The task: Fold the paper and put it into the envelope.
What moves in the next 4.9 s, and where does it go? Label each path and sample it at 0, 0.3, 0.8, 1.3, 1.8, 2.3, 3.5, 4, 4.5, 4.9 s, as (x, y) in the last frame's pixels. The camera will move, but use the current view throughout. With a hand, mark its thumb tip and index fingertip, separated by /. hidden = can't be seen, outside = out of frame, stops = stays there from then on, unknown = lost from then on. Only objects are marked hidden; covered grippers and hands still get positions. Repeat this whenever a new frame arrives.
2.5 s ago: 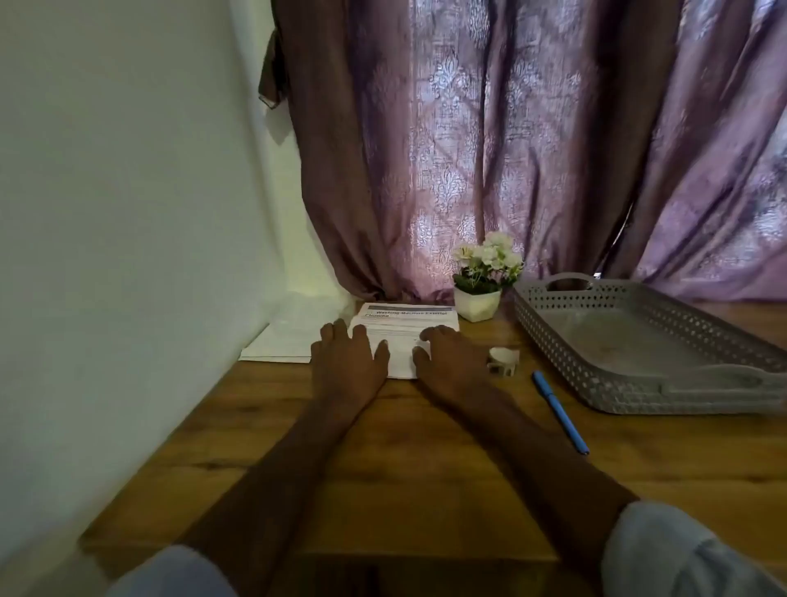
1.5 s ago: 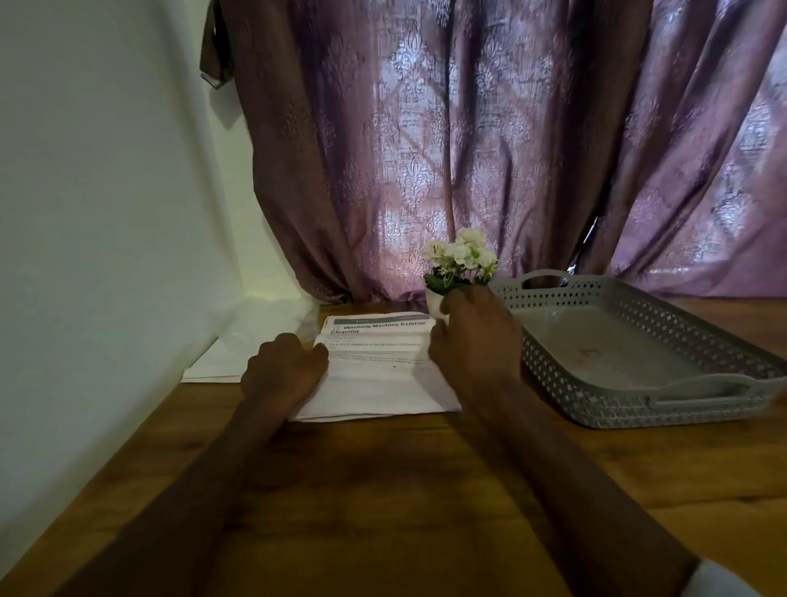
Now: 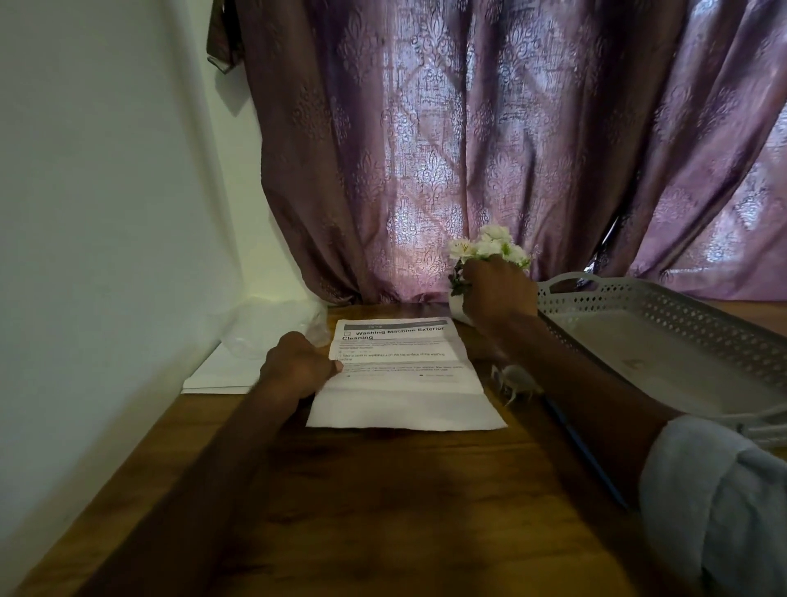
white printed sheet of paper: (401, 372) (400, 398) (379, 399) (390, 374) (400, 378) (396, 369) (419, 357) (403, 351) (398, 351) (393, 346)
left hand: (345, 365)/(319, 365) (335, 386)/(317, 395) (350, 346)/(329, 357) (330, 319)/(338, 320) (331, 311)/(330, 307) (332, 301)/(329, 312) (348, 313)/(348, 301) (331, 305)/(331, 298) (320, 313)/(326, 297) (311, 295)/(324, 288)
right hand: (478, 292)/(472, 277) (425, 348)/(426, 333) (395, 369)/(403, 358) (417, 310)/(441, 286) (433, 298)/(436, 287) (448, 298)/(444, 290) (453, 302)/(464, 262) (463, 301)/(460, 295) (472, 297)/(462, 292) (469, 296)/(458, 288)

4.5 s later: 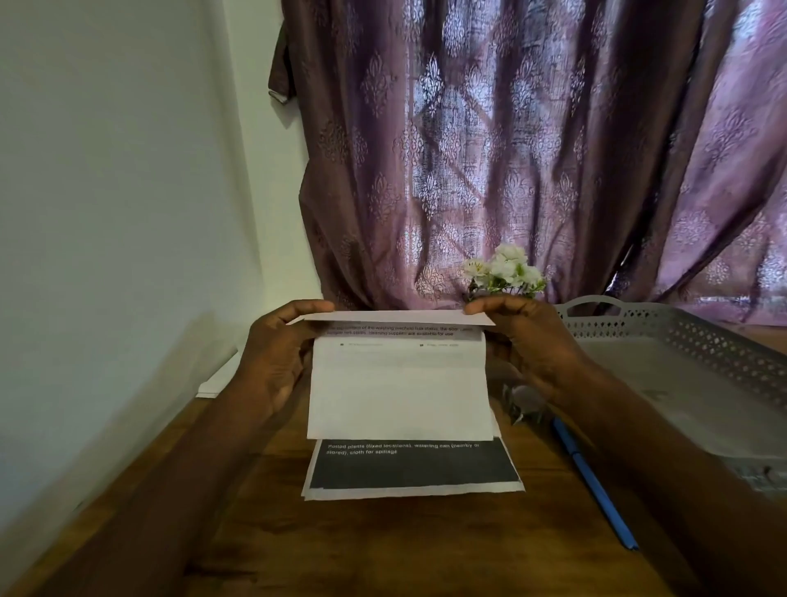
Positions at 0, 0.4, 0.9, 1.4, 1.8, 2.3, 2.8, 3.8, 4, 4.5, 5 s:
white printed sheet of paper: (400, 367) (396, 361) (397, 351) (399, 341) (399, 333) (400, 334) (402, 331) (385, 424) (385, 575) outside outside
left hand: (326, 326)/(333, 310) (319, 308)/(332, 302) (342, 311)/(339, 306) (340, 317)/(340, 323) (336, 328)/(333, 316) (316, 313)/(334, 311) (345, 325)/(339, 312) (313, 379)/(314, 379) (330, 470)/(321, 475) outside/(357, 527) outside/(264, 552)
right hand: (478, 317)/(468, 311) (474, 315)/(464, 307) (455, 329)/(455, 311) (467, 320)/(471, 309) (470, 329)/(470, 309) (481, 320)/(467, 315) (461, 333)/(469, 298) (460, 371)/(455, 357) (456, 491)/(464, 463) outside/(366, 543) outside/(489, 537)

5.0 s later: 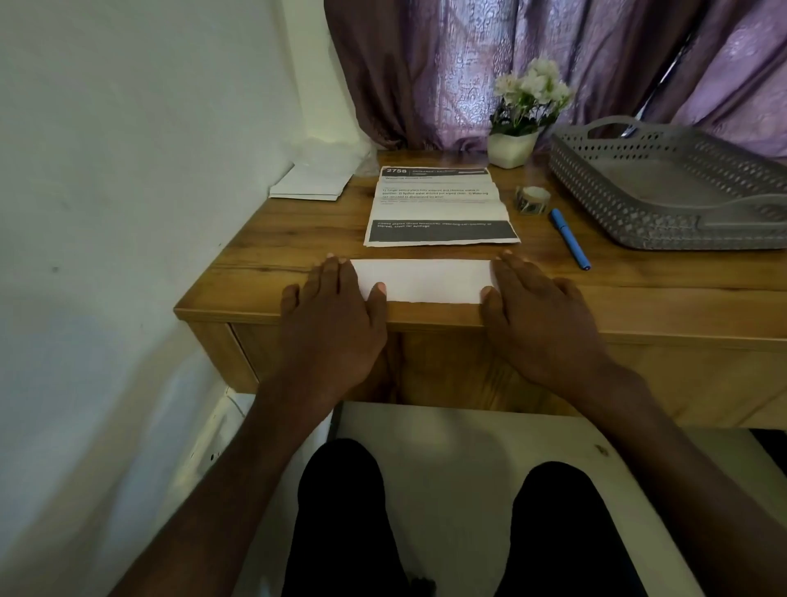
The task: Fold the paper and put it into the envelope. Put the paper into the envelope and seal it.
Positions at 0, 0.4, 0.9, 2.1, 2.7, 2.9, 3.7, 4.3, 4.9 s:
white printed sheet of paper: (423, 281) (449, 282) (439, 263) (422, 193) (421, 183) (421, 183) (421, 183) (421, 183) (436, 195)
long white envelope with yellow strip: (318, 174) (318, 174) (318, 174) (318, 174) (316, 166) (313, 174) (381, 165) (344, 201) (375, 233)
left hand: (380, 286)/(348, 263) (426, 297)/(405, 259) (428, 260)/(406, 241) (413, 178)/(401, 170) (302, 196)/(299, 184) (305, 190)/(304, 185) (408, 61)/(414, 98) (383, 139)/(388, 142) (372, 146)/(373, 159)
right hand: (489, 287)/(495, 257) (494, 285)/(509, 264) (504, 262)/(524, 243) (436, 178)/(453, 157) (329, 182)/(331, 173) (320, 188)/(322, 182) (457, 77)/(441, 63) (449, 133)/(444, 132) (401, 190)/(453, 160)

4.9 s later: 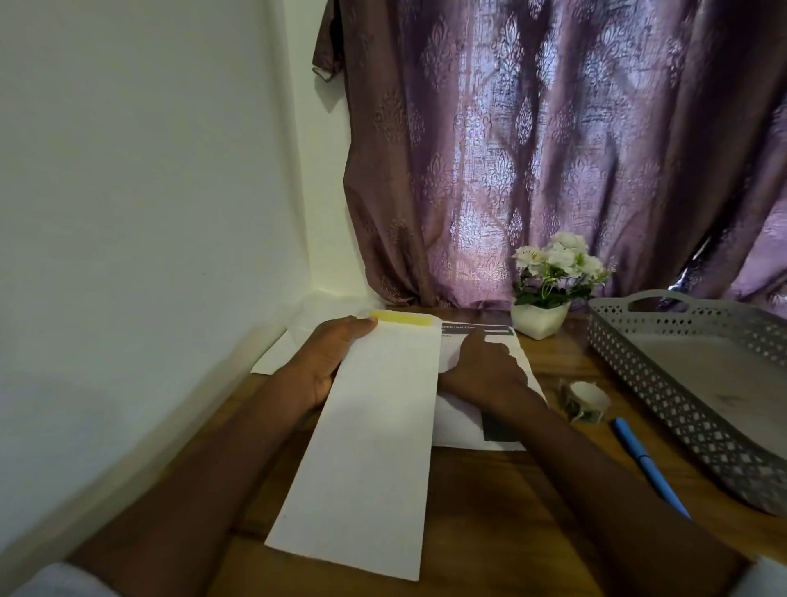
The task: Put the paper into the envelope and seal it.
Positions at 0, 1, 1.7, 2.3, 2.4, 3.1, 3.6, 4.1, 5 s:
white printed sheet of paper: (456, 400) (495, 307) (490, 324) (498, 292) (497, 294) (488, 290) (482, 289) (469, 308) (460, 297)
long white envelope with yellow strip: (375, 437) (375, 466) (390, 473) (386, 475) (386, 476) (378, 481) (379, 484) stops
left hand: (377, 323)/(378, 333) (400, 331)/(401, 340) (434, 363)/(437, 342) (438, 367)/(436, 343) (439, 371)/(436, 345) (447, 376)/(439, 347) (449, 379)/(437, 347) (443, 381)/(441, 347) (449, 370)/(447, 340)
right hand: (410, 376)/(472, 335) (490, 278)/(493, 276) (480, 311)/(504, 290) (483, 300)/(492, 283) (482, 301)/(492, 283) (477, 296)/(487, 280) (474, 295)/(482, 280) (461, 313)/(466, 297) (452, 311)/(456, 304)

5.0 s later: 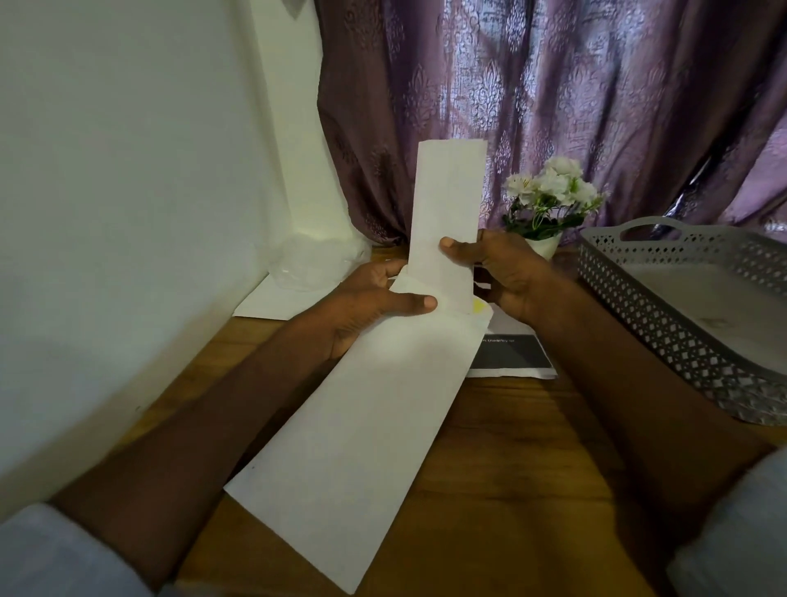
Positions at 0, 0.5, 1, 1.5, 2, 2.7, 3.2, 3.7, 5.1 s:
white printed sheet of paper: (445, 222) (453, 209) (472, 197) (454, 213) (464, 234) (465, 219) (454, 212) (444, 241) (434, 260)
long white envelope with yellow strip: (375, 416) (375, 414) (374, 411) (372, 405) (371, 405) (373, 403) (376, 404) (368, 401) (372, 391)
left hand: (436, 302)/(434, 273) (432, 302)/(432, 272) (431, 304)/(431, 274) (434, 295)/(426, 266) (427, 293)/(429, 267) (430, 289)/(424, 262) (429, 282)/(424, 259) (418, 279)/(416, 261) (421, 282)/(418, 260)
right hand: (439, 242)/(444, 236) (452, 234)/(459, 218) (473, 228)/(472, 204) (463, 241)/(461, 222) (462, 254)/(465, 246) (455, 237)/(467, 229) (441, 244)/(449, 230) (451, 229)/(453, 235) (439, 269)/(437, 267)

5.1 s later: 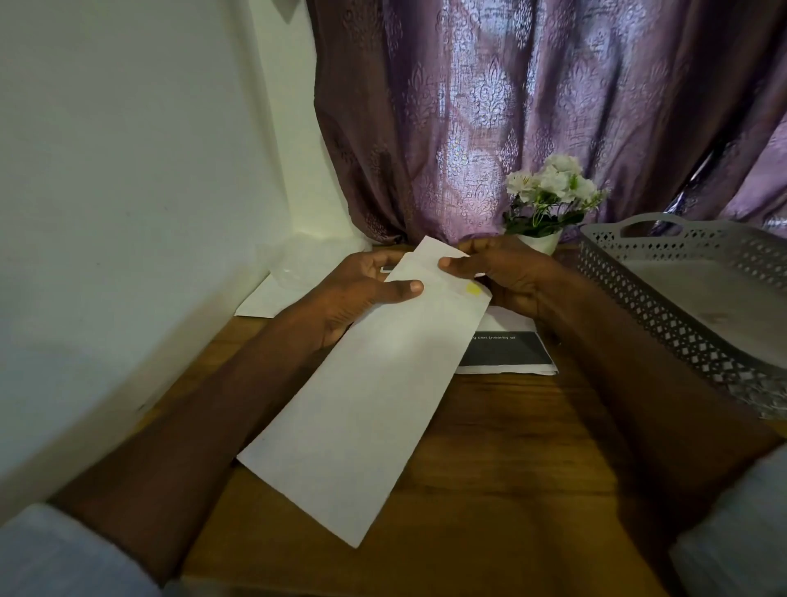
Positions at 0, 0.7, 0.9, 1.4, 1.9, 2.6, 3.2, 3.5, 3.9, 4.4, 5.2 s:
long white envelope with yellow strip: (374, 389) (371, 387) (370, 387) (372, 359) (366, 362) (359, 378) (356, 378) (356, 376) (353, 383) (354, 381) (362, 378)
left hand: (422, 280)/(419, 258) (420, 274)/(420, 255) (417, 278)/(418, 259) (390, 257)/(391, 249) (381, 257)/(382, 250) (394, 276)/(397, 263) stops
right hand: (440, 267)/(439, 265) (441, 274)/(437, 254) (443, 273)/(435, 262) (439, 242)/(431, 243) (424, 268)/(430, 275) (443, 292)/(438, 282) (442, 300)/(440, 287) (443, 303)/(444, 281) (440, 299)/(441, 291) (442, 296)/(429, 295) (445, 301)/(438, 283)

